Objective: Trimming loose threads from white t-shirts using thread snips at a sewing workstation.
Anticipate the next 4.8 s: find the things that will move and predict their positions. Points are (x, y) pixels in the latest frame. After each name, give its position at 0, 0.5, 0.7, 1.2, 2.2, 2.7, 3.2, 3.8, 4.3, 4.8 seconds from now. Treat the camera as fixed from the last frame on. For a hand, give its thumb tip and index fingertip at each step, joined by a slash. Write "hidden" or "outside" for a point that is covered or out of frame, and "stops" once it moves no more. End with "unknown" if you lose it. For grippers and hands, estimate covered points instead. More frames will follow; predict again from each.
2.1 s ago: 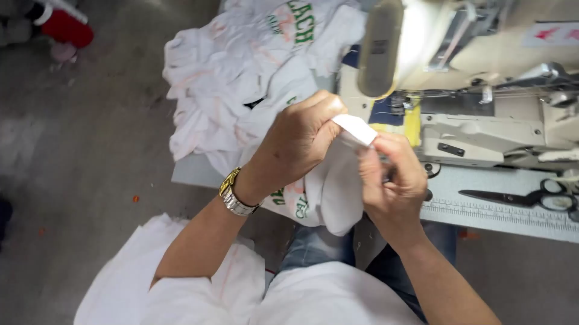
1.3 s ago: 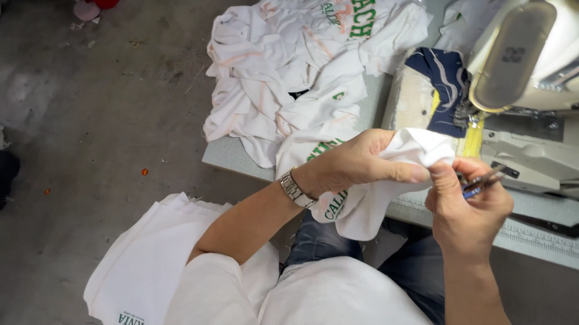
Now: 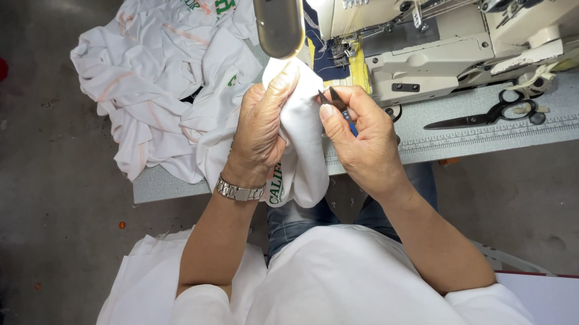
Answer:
white t-shirt with green lettering: (291, 144) (292, 149) (291, 147) (291, 148) (295, 146) (299, 146) (302, 150) (298, 144) (300, 142) (305, 149)
blue-handled thread snips: (340, 108) (375, 87) (335, 117) (338, 113) (345, 114) (349, 113) (350, 112) (344, 111) (347, 112) (347, 120)
left hand: (300, 74)/(310, 79) (303, 87)/(302, 84) (306, 82)/(307, 83) (312, 85)/(313, 88) (308, 87)/(306, 94) (319, 97)/(313, 97) (322, 106)/(313, 101) (317, 87)/(311, 82) (316, 87)/(314, 83) (322, 98)/(313, 92)
right hand: (327, 108)/(320, 97) (369, 90)/(359, 90) (317, 112)/(314, 109) (324, 105)/(318, 103) (328, 109)/(323, 102) (329, 106)/(323, 101) (342, 106)/(334, 115) (327, 107)/(322, 101) (332, 105)/(325, 101) (335, 106)/(329, 108)

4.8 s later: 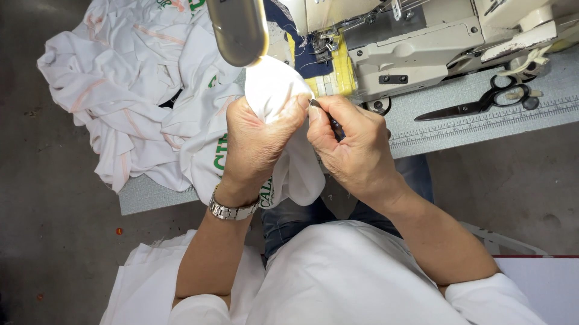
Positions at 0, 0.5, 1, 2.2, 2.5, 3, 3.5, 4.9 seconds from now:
white t-shirt with green lettering: (289, 153) (283, 144) (282, 144) (286, 143) (287, 142) (275, 139) (271, 139) (276, 139)
blue-handled thread snips: (331, 122) (327, 112) (328, 110) (329, 110) (351, 94) (344, 87) (321, 107) (323, 107)
left hand: (304, 99)/(295, 93) (293, 83)/(285, 79) (287, 85)/(286, 88) (296, 87)/(294, 102) (298, 87)/(285, 111) (288, 89)/(290, 67) (283, 86)/(280, 61) (281, 90)/(282, 71)
right hand: (318, 107)/(311, 110) (304, 110)/(299, 98) (308, 107)/(302, 100) (311, 104)/(320, 124) (318, 97)/(314, 85) (309, 89)/(303, 93) (299, 108)/(295, 108) (304, 107)/(296, 99)

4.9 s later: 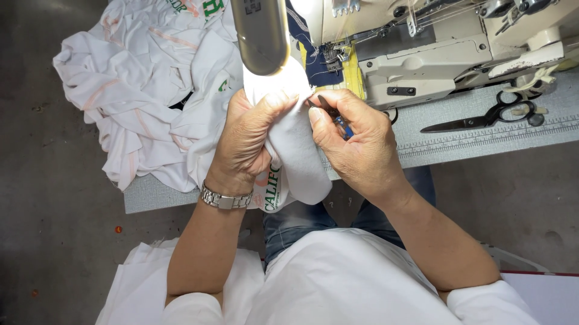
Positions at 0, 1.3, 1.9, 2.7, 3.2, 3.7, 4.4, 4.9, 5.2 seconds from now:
white t-shirt with green lettering: (286, 144) (288, 149) (289, 152) (243, 155) (301, 227) (294, 174) (289, 199) (286, 206) (276, 215)
blue-handled thread snips: (334, 116) (333, 122) (334, 124) (336, 131) (349, 123) (362, 114) (326, 146) (337, 141) (333, 142)
left hand: (293, 97)/(295, 79) (302, 102)/(302, 83) (304, 101)/(308, 97) (298, 148)/(289, 121) (284, 158)/(295, 169) (285, 121)/(291, 122) (301, 140)/(308, 133) (295, 140)/(303, 131) (291, 143)/(299, 145)
right hand: (315, 114)/(308, 107) (311, 121)/(314, 126) (312, 123)/(318, 133) (299, 131)/(304, 143) (340, 165)/(340, 175) (337, 107)/(339, 99) (312, 139)/(314, 138) (310, 136)/(310, 138) (315, 138)/(315, 137)

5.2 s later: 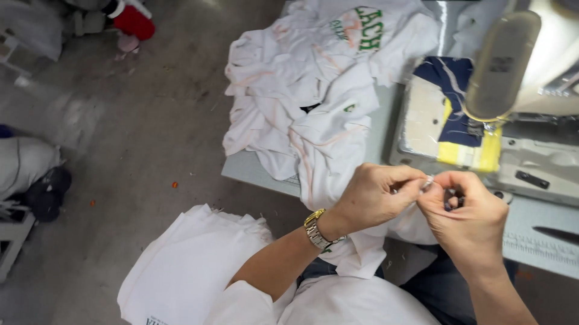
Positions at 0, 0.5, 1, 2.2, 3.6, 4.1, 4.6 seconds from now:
white t-shirt with green lettering: (366, 237) (366, 236) (371, 238) (389, 231) (392, 228) (394, 235) (397, 224)
blue-handled thread snips: (452, 199) (456, 201) (450, 203) (457, 195) (433, 194) (433, 196) (454, 188)
left hand: (419, 181)/(425, 186) (413, 184)/(420, 184) (409, 185)/(421, 185) (419, 189)/(420, 185) (399, 174)/(401, 168) (405, 187)/(405, 182) (404, 179)/(406, 178)
right hand: (434, 187)/(435, 187) (429, 185)/(430, 186) (425, 191)/(428, 189) (425, 187)/(430, 191) (421, 190)/(414, 176) (422, 189)/(417, 190) (443, 190)/(433, 191)

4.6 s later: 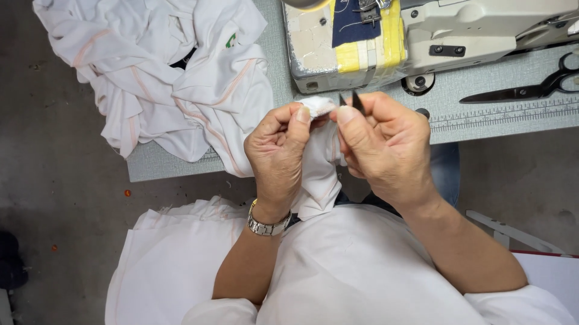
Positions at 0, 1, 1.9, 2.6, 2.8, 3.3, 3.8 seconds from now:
white t-shirt with green lettering: (317, 167) (315, 178) (320, 186) (318, 180) (321, 179) (316, 169) (324, 170)
blue-handled thread snips: (355, 105) (334, 131) (344, 134) (356, 121) (354, 106) (367, 121) (347, 105)
left hand: (304, 113)/(308, 110) (306, 118)/(308, 114) (318, 135)/(318, 139) (306, 123)/(317, 129) (315, 125)/(321, 129) (289, 78)/(298, 67) (304, 87)/(312, 93)
right hand: (342, 113)/(335, 117) (320, 129)/(314, 122) (333, 130)/(338, 150) (331, 119)/(336, 129) (328, 111)/(333, 120) (329, 110)/(322, 97) (325, 105)/(317, 89)

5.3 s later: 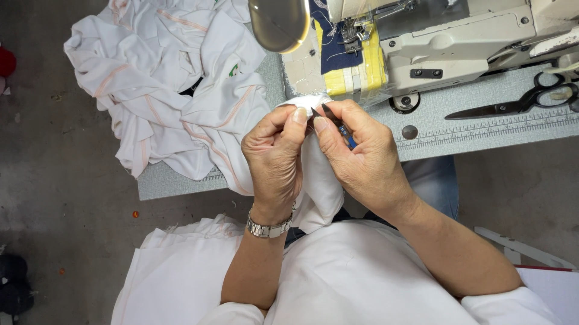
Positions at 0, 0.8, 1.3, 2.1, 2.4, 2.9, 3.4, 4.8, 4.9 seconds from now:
white t-shirt with green lettering: (317, 181) (318, 179) (320, 201) (328, 212) (305, 201) (301, 159) (311, 156) (311, 162) (310, 162)
blue-handled thread snips: (338, 126) (367, 125) (350, 140) (388, 156) (378, 174) (383, 103) (392, 97) (357, 107) (359, 109)
left hand: (302, 114)/(304, 114) (294, 118)/(302, 110) (326, 150)/(306, 101) (318, 188)/(311, 165) (240, 181)/(263, 156) (310, 102)/(305, 102) (321, 90)/(322, 89) (330, 94)/(318, 118) (330, 95)/(317, 118)
right hand: (319, 124)/(313, 114) (331, 118)/(331, 109) (329, 137)/(331, 139) (342, 164)/(333, 156) (344, 156)/(327, 163) (341, 109)/(348, 107) (358, 94)/(358, 77) (348, 114)/(343, 122) (348, 118)/(343, 119)

